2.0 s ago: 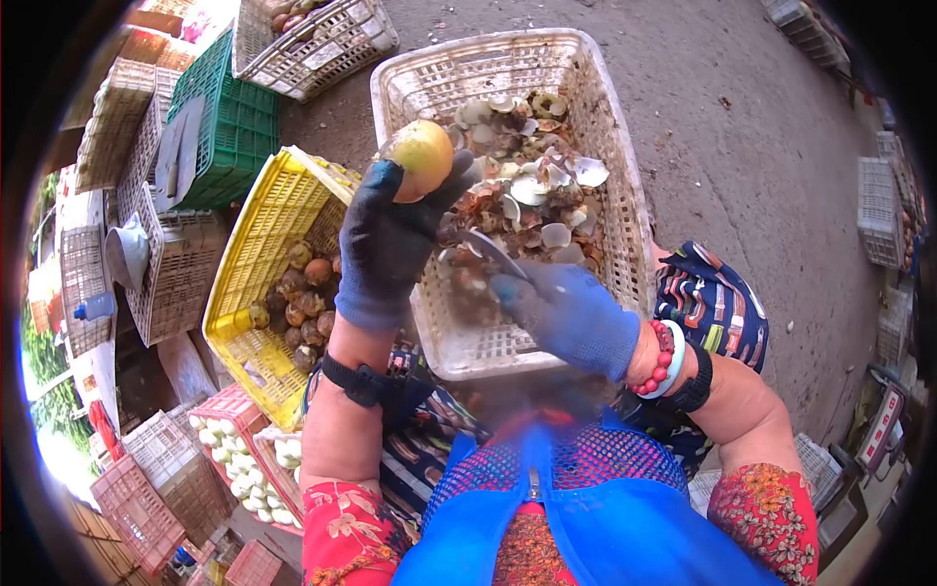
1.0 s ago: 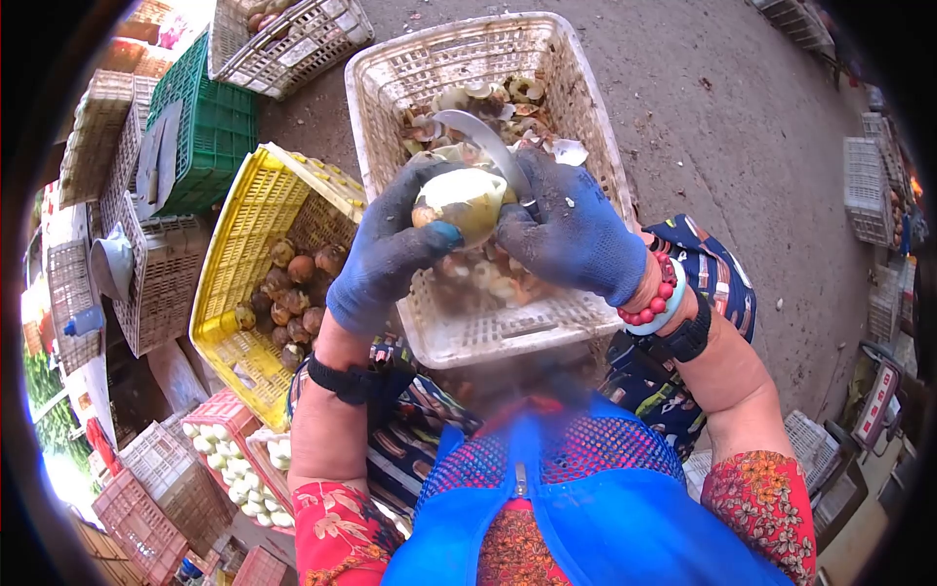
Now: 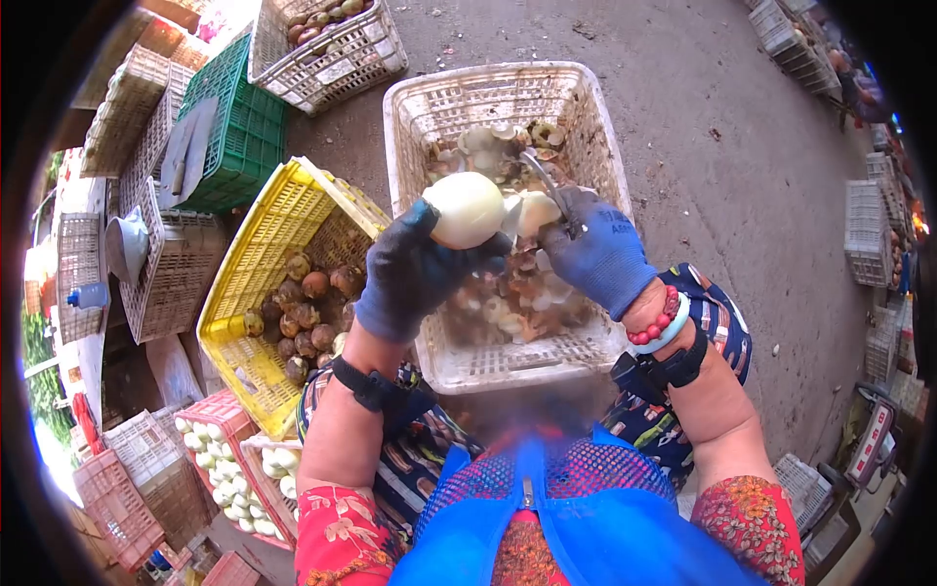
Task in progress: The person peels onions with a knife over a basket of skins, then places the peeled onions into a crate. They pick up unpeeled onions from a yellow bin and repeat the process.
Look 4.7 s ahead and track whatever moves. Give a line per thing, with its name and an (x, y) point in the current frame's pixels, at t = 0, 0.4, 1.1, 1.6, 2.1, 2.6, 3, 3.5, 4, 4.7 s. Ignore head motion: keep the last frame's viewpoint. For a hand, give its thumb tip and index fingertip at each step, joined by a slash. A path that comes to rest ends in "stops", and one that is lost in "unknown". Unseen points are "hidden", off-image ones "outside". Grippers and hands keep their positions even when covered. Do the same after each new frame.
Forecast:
curved knife: (549, 185) (534, 163) (573, 173) (559, 175) (550, 178) (543, 154) (532, 168) (516, 185) (533, 173) (647, 228)
pale yellow onion: (463, 209) (478, 206) (484, 224) (492, 223) (499, 227) (455, 225) (475, 231) (468, 240) (416, 218) (307, 514)
left hand: (412, 203)/(472, 187) (443, 190)/(494, 188) (453, 197)/(498, 201) (478, 200)/(492, 196) (482, 206)/(492, 201) (405, 184)/(467, 194) (454, 197)/(485, 203) (471, 219)/(473, 207) (354, 182)/(460, 176) (277, 511)/(290, 495)
right hand: (551, 218)/(557, 192) (524, 210)/(513, 182) (546, 221)/(553, 211) (533, 227)/(534, 221) (541, 226)/(552, 222) (531, 190)/(517, 190) (507, 212)/(508, 231) (508, 232)/(499, 232) (520, 236)/(500, 216) (661, 248)/(630, 244)

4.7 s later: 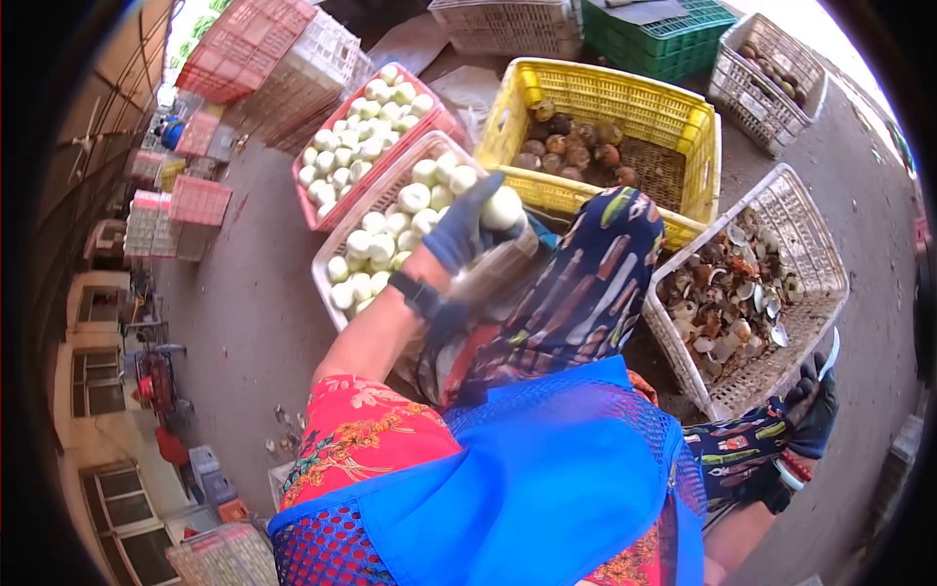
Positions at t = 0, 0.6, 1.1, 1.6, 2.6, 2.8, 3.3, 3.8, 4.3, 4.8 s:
curved knife: (832, 356) (834, 374) (838, 391) (809, 346) (816, 250) (839, 239) (848, 304) (841, 286) (821, 281) (803, 289)
pale yellow onion: (499, 208) (378, 237) hidden hidden hidden hidden hidden hidden hidden hidden
brown-skinned onion: (627, 176) (627, 176) (627, 176) (627, 176) (756, 159) (816, 227) (818, 285) (804, 243) (776, 252) (779, 265)
left hand: (495, 173)/(513, 185) (351, 232)/(378, 228) (451, 233)/(464, 249) (619, 161)/(609, 167) (770, 157)/(771, 157) (828, 232)/(829, 216) (820, 260)/(817, 258) (813, 208)/(818, 241) (786, 266)/(790, 237) (773, 287)/(807, 253)
right hand: (829, 369)/(818, 355) (830, 376)/(820, 369) (836, 393)/(831, 375) (809, 353)/(801, 348) (811, 257)/(790, 255) (846, 251)/(812, 236) (841, 302)/(834, 283) (841, 298)/(819, 297) (823, 295)/(802, 306) (793, 304)/(790, 280)

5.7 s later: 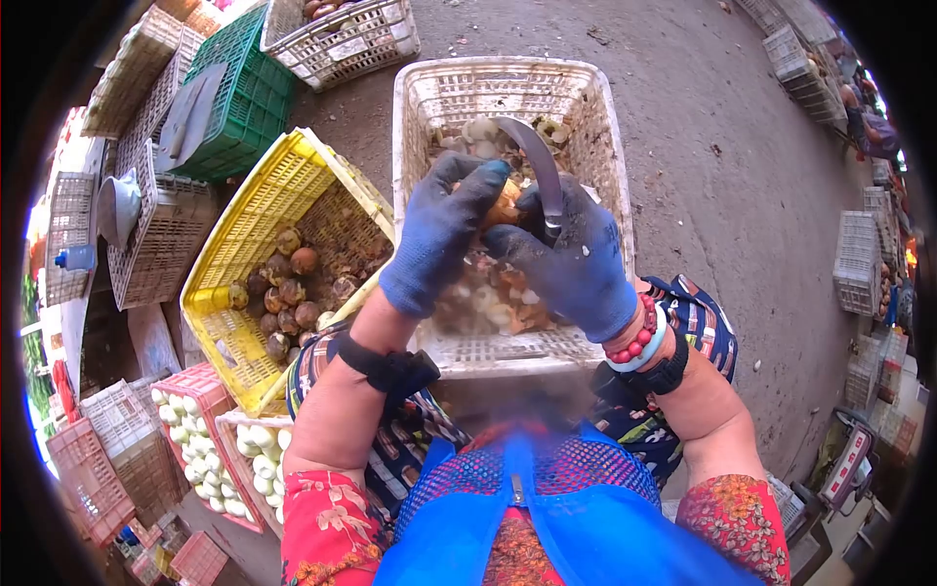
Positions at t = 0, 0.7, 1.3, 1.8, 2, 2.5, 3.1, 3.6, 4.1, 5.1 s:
curved knife: (545, 168) (558, 161) (594, 147) (567, 174) (581, 174) (604, 159) (529, 204) (515, 217) (510, 221) (502, 212)
brown-skinned onion: (498, 204) (493, 194) (483, 202) (503, 211) (509, 226) (509, 229) (475, 189) (487, 205) (498, 216) (507, 233)
left hand: (498, 164)/(499, 175) (474, 172)/(490, 150) (443, 161)/(502, 175) (498, 189)/(516, 174) (510, 223)/(524, 192) (500, 229)/(522, 190) (485, 201)/(477, 162) (502, 207)/(494, 183) (524, 224)/(507, 194) (521, 244)/(512, 198)
right hand: (493, 243)/(521, 206) (525, 190)/(524, 167) (544, 201)/(540, 190) (535, 214)/(535, 192) (565, 227)/(555, 232) (588, 197)/(560, 195) (540, 226)/(536, 203) (547, 236)/(532, 206) (532, 248)/(536, 222) (529, 240)/(531, 210)

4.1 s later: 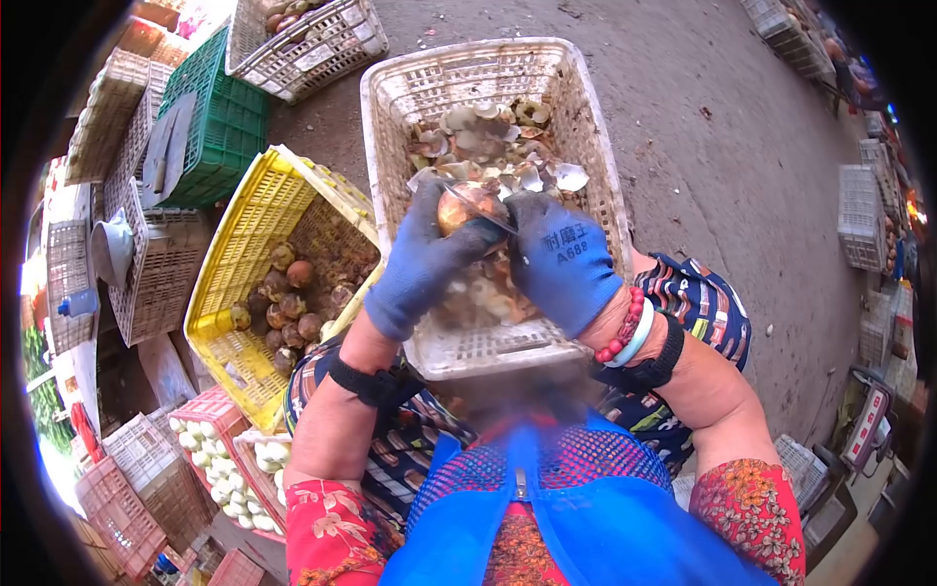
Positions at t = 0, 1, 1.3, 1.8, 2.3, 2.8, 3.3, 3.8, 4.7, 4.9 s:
curved knife: (488, 215) (477, 207) (520, 181) (491, 191) (533, 138) (488, 191) (505, 165) (494, 164) (535, 145) (527, 149)
brown-skinned onion: (470, 214) (479, 232) (431, 209) (429, 205) (419, 204) (415, 186) (398, 171) (443, 213) (457, 207) (453, 216)
left hand: (496, 220)/(478, 189) (492, 243)/(482, 193) (434, 223)/(434, 170) (452, 237)/(426, 157) (439, 229)/(417, 160) (441, 203)/(410, 141) (393, 163)/(393, 135) (469, 229)/(446, 171) (432, 192)/(467, 186) (442, 189)/(458, 186)
right hand: (515, 241)/(515, 213) (509, 233)/(507, 201) (533, 207)/(540, 188) (497, 219)/(486, 216) (522, 173)/(510, 182) (486, 226)/(465, 199) (482, 213)/(476, 199) (484, 227)/(468, 207) (513, 189)/(497, 183) (510, 198)/(493, 189)

